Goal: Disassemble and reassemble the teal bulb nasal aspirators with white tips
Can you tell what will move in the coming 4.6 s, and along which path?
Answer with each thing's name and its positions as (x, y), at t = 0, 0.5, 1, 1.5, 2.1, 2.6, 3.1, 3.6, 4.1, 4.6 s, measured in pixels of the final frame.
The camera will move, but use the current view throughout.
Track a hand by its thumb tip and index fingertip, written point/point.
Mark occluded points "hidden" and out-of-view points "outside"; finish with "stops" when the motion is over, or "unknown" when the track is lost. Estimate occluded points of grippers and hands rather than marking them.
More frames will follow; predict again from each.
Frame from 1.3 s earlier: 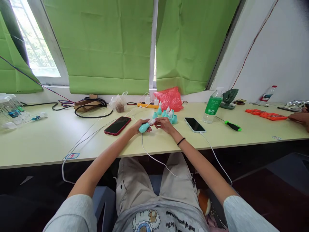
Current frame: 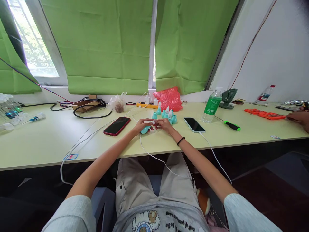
teal aspirator with white tip: (145, 130) (154, 111) (182, 100) (179, 112) stops
left hand: (154, 124)/(156, 120) (158, 111)/(157, 105) (151, 123)/(154, 120) (147, 128)/(149, 123) (147, 125)/(149, 123) (145, 126)/(148, 125) (147, 127)/(149, 124) (127, 124)/(123, 117) (120, 118)/(120, 117) (126, 125)/(120, 114)
right hand: (154, 121)/(154, 123) (156, 105)/(158, 109) (184, 89)/(189, 94) (179, 108)/(183, 111) (178, 109)/(180, 106) (162, 112)/(158, 110) (153, 124)/(149, 122) (152, 125)/(149, 124) stops

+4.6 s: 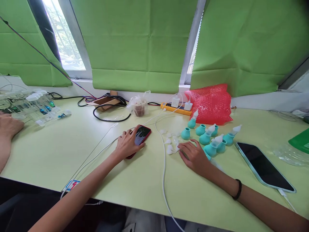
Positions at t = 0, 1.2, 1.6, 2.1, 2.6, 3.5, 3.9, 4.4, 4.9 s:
red-cased smartphone: (139, 139) (142, 149) (142, 149) (142, 149) (142, 149) (140, 139) (142, 138) stops
left hand: (144, 143)/(138, 125) (138, 137)/(140, 131) (132, 145)/(138, 149) (131, 143)/(139, 147) (132, 143)/(141, 147) (131, 152)/(126, 150) (160, 150)/(161, 148) (174, 149)/(175, 147) (175, 149)/(181, 146)
right hand: (181, 151)/(177, 149) (180, 153)/(177, 150) (180, 153)/(177, 150) (181, 153)/(178, 150) (181, 153)/(177, 150) (181, 152)/(178, 150) (181, 152)/(177, 148) (183, 151)/(178, 146) (187, 159)/(183, 158)

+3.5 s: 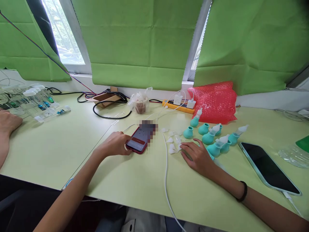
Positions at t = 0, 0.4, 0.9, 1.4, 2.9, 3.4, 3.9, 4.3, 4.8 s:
teal aspirator with white tip: (214, 149) (214, 149) (214, 149) (214, 149) (214, 149) (234, 148) (265, 147) (176, 119) (180, 119)
left hand: (132, 150)/(127, 148) (163, 149)/(163, 147) (177, 147)/(177, 146) (178, 147)/(183, 145) (191, 145)/(192, 140) (259, 181)/(281, 188) (265, 138)/(270, 137) (179, 107)/(179, 108) (184, 128)/(185, 124)
right hand: (183, 151)/(180, 149) (183, 151)/(180, 147) (187, 150)/(181, 145) (191, 159)/(186, 157) (194, 150)/(190, 146) (192, 151)/(189, 154) (192, 153)/(190, 155) (191, 156)/(189, 156) (192, 156)/(188, 155)

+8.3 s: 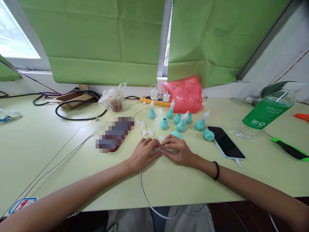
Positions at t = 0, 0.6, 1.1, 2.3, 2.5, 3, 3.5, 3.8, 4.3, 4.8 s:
teal aspirator bulb: (164, 124) (164, 124) (164, 124) (164, 124) (164, 124) (164, 124) (173, 144) (170, 149) stops
clear aspirator connector: (158, 149) (160, 148) (159, 148) (160, 149) (157, 142) (156, 140) (156, 139) (157, 144) (163, 148) (163, 150)
left hand: (161, 152)/(160, 149) (162, 151)/(160, 147) (160, 151)/(160, 147) (163, 154)/(163, 151) (159, 146)/(160, 140) (158, 145)/(158, 137) (154, 143)/(155, 137) (159, 150)/(158, 144) (163, 150)/(163, 147) (161, 154)/(163, 149)
right hand: (163, 152)/(159, 151) (164, 153)/(158, 149) (163, 153)/(157, 150) (166, 157)/(163, 152) (165, 147)/(163, 130) (163, 127)/(162, 119) (166, 146)/(169, 139) (164, 152)/(164, 147) (163, 151)/(165, 150) (163, 153)/(166, 155)

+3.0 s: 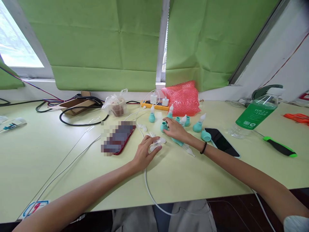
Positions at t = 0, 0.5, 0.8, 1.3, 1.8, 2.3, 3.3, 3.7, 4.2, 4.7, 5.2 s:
teal aspirator bulb: (164, 127) (174, 145) (171, 151) (173, 151) (172, 152) (171, 156) (177, 148) (177, 148) (174, 152) (174, 154) (175, 155)
clear aspirator connector: (158, 142) (158, 141) (160, 146) (165, 149) (165, 151) (162, 154) (173, 144) (171, 143) (165, 148) (164, 149) (165, 151)
white aspirator tip: hidden hidden hidden hidden hidden hidden (153, 149) (153, 147) (157, 142) (158, 145) (158, 147)
left hand: (160, 147)/(160, 139) (156, 145)/(158, 139) (161, 151)/(160, 145) (165, 152)/(164, 148) (163, 155)/(165, 150) (162, 157)/(163, 157) (154, 141)/(155, 134) (155, 149)/(156, 147) (159, 145)/(161, 141) (160, 146)/(163, 146) (161, 149)/(166, 150)
right hand: (164, 130)/(163, 122) (168, 148)/(170, 141) (166, 153)/(166, 149) (165, 153)/(167, 151) (165, 154)/(168, 156) (168, 155)/(167, 156) (166, 149)/(171, 152) (170, 146)/(170, 149) (165, 153)/(164, 153) (165, 155)/(165, 155) (165, 156)/(168, 160)

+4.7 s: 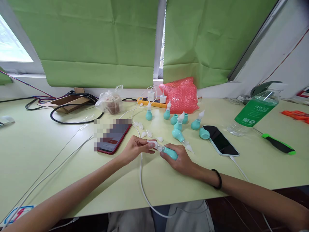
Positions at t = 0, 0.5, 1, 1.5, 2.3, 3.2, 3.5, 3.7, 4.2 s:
teal aspirator bulb: (171, 153) (172, 154) (163, 137) (159, 128) (155, 118) stops
clear aspirator connector: (160, 148) (161, 150) (160, 127) (158, 120) (155, 112) stops
white aspirator tip: (153, 144) (154, 146) (158, 119) (157, 114) (156, 108) stops
clear aspirator connector: hidden hidden hidden hidden hidden (162, 132) (162, 133) (162, 133) (159, 141)
small white aspirator cap: hidden hidden hidden (160, 140) (164, 144) (163, 147) (163, 145) (164, 146) (165, 143)
left hand: (155, 145)/(159, 145) (156, 148)/(162, 150) (162, 120)/(162, 125) unknown
right hand: (161, 154)/(161, 154) (161, 156)/(164, 160) (165, 144)/(162, 142) (160, 154)/(161, 154) (165, 146)/(160, 141) (164, 148)/(163, 146) (163, 146)/(162, 144) (165, 143)/(163, 142) (165, 147)/(163, 137)

